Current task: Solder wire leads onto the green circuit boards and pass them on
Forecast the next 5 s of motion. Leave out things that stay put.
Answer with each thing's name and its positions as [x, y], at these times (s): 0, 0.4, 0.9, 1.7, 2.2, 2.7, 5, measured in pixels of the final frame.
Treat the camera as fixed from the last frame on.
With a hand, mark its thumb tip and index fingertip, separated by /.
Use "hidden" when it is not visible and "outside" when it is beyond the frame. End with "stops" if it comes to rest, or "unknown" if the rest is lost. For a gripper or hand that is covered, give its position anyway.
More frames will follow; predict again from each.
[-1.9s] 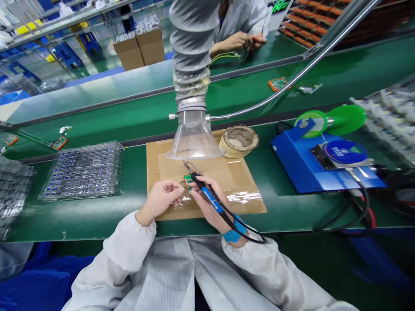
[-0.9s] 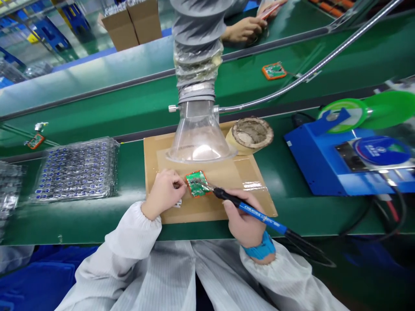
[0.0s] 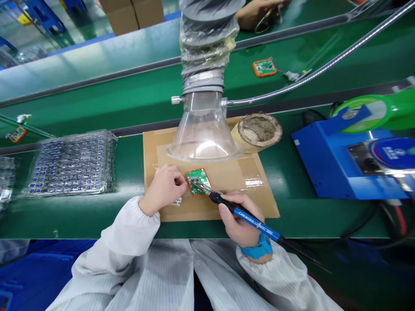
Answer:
blue and black soldering iron: [241, 213] [239, 214] [239, 214] [241, 216] [242, 217] [243, 218] [274, 207]
green circuit board with orange rim: [198, 181] [199, 182] [199, 182] [199, 182] [199, 183] [198, 183] [125, 111]
right hand: [219, 203]/[221, 200] [218, 203]/[219, 200] [218, 203]/[220, 201] [218, 205]/[220, 202] [219, 206]/[220, 203] [222, 206]/[224, 203] [249, 194]/[255, 187]

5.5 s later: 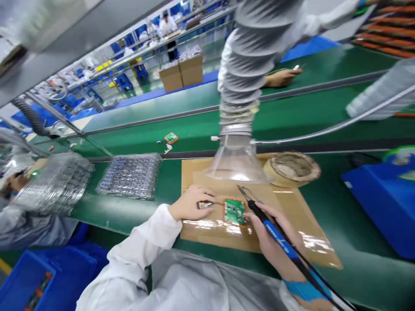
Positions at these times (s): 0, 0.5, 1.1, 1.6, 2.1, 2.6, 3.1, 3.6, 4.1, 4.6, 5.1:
blue and black soldering iron: [272, 230] [241, 231] [241, 231] [248, 234] [262, 232] [280, 240] [293, 251] [285, 249] [284, 249] [286, 250] [292, 250]
small blue component with wire leads: hidden hidden hidden [206, 205] [228, 216] [215, 205] [218, 203] stops
left hand: [212, 209]/[215, 204] [118, 183]/[123, 179] [118, 180]/[119, 181] [207, 208]/[201, 206] [235, 221]/[227, 223] [223, 209]/[220, 213] [222, 208]/[219, 211] [221, 207]/[218, 209] stops
right hand: [251, 216]/[254, 205] [227, 225]/[229, 209] [225, 224]/[228, 209] [229, 222]/[233, 209] [234, 217]/[243, 210] [253, 220]/[259, 215] [265, 234]/[263, 229] [261, 232]/[260, 229] [259, 231]/[259, 229] [259, 232]/[259, 229] [265, 233]/[266, 229]

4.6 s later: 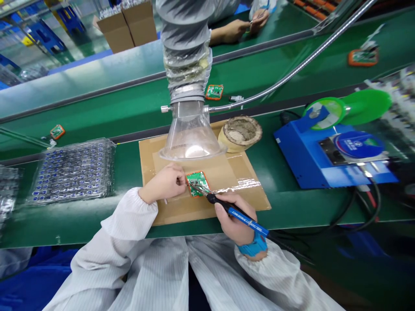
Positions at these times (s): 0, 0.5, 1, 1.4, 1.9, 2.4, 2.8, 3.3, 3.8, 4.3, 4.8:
blue and black soldering iron: [236, 213] [241, 211] [266, 204] [260, 203] [264, 203] [264, 203] [243, 203] [200, 209] [199, 206] [203, 206] [214, 212]
green circuit board with orange rim: [198, 183] [200, 184] [204, 185] [157, 149] [31, 143] stops
green circuit board with orange rim: [215, 92] [215, 92] hidden hidden hidden hidden [178, 181] [171, 200] [170, 201] [172, 197] [179, 196]
small blue component with wire leads: hidden hidden hidden hidden hidden hidden hidden hidden hidden [121, 200] [188, 206]
left hand: [182, 185]/[178, 188] [182, 184]/[178, 188] [181, 189]/[179, 192] [138, 144]/[137, 145] unknown
right hand: [215, 202]/[215, 199] [220, 201]/[220, 198] [243, 193]/[242, 191] [238, 192]/[239, 188] [242, 192]/[242, 189] [241, 191]/[242, 189] [221, 192]/[222, 188] [184, 200]/[185, 186] [185, 201]/[186, 187] [186, 200]/[188, 186] [190, 200]/[197, 191]

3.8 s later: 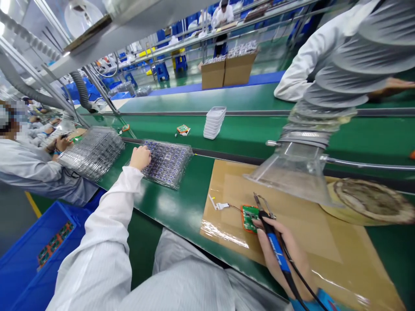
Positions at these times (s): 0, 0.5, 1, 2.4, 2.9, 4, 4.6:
blue and black soldering iron: [276, 245] [283, 247] [309, 260] [313, 249] [314, 249] [324, 258] [321, 266]
green circuit board with orange rim: [252, 219] [258, 215] [286, 216] [291, 214] [294, 214] [283, 215] [272, 211]
small blue component with wire leads: hidden [198, 193] [266, 235] hidden hidden [233, 207] [234, 206]
left hand: [149, 157]/[150, 159] [202, 183]/[195, 183] [277, 238]/[262, 232] [270, 228]/[263, 230] [270, 231]/[264, 233] [243, 210]/[241, 215] [241, 211]/[235, 215]
right hand: [259, 230]/[262, 218] [261, 230]/[267, 218] [275, 231]/[288, 227] [277, 226]/[287, 223] [278, 226]/[289, 222] [287, 230]/[296, 223] [287, 245]/[291, 242]

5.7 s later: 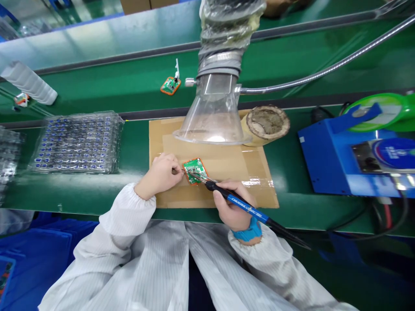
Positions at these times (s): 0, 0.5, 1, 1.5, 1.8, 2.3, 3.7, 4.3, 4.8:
blue and black soldering iron: [235, 200] [238, 201] [241, 202] [258, 202] [259, 202] [259, 202] [201, 197] [204, 191] [204, 190]
green circuit board with orange rim: [195, 171] [195, 171] [197, 172] [160, 127] [74, 78] stops
green circuit board with orange rim: [171, 86] [171, 86] [171, 86] [171, 86] [139, 76] [143, 102] [171, 195] [182, 189] [183, 188]
left hand: [181, 173]/[177, 179] [180, 172]/[176, 179] [179, 177]/[177, 179] [155, 116]/[149, 118] [143, 93]/[140, 90] [133, 118]/[132, 118] [116, 173]/[117, 169] [64, 149]/[70, 149] [62, 142]/[66, 145]
right hand: [213, 191]/[215, 188] [218, 191]/[219, 188] [219, 190]/[222, 187] [237, 190]/[240, 187] [237, 190]/[240, 187] [236, 190]/[239, 187] [187, 190]/[187, 175] [190, 187]/[194, 169] [191, 188]/[197, 170]

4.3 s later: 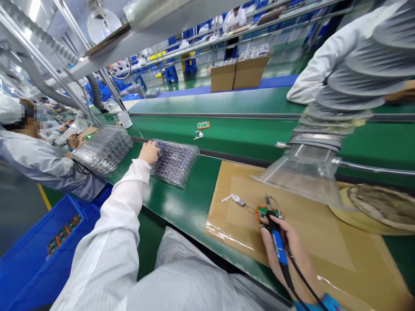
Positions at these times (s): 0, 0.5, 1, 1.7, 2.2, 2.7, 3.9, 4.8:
blue and black soldering iron: [278, 241] [279, 240] [307, 246] [305, 248] [345, 279] [338, 273] [332, 271] outside
green circuit board with orange rim: [269, 216] [271, 215] [307, 212] [302, 207] [289, 208] [290, 207] [294, 206] [295, 207]
small blue component with wire leads: hidden [158, 148] [265, 231] [252, 212] [248, 206] stops
left hand: [157, 155]/[159, 156] [161, 150]/[162, 153] [278, 235]/[262, 233] [265, 216]/[262, 220] [254, 210]/[251, 214] stops
right hand: [260, 229]/[268, 214] [262, 230]/[271, 216] [276, 228]/[290, 221] [281, 224]/[291, 221] [305, 249]/[306, 246] [302, 247]/[305, 244] [301, 244]/[302, 242] outside

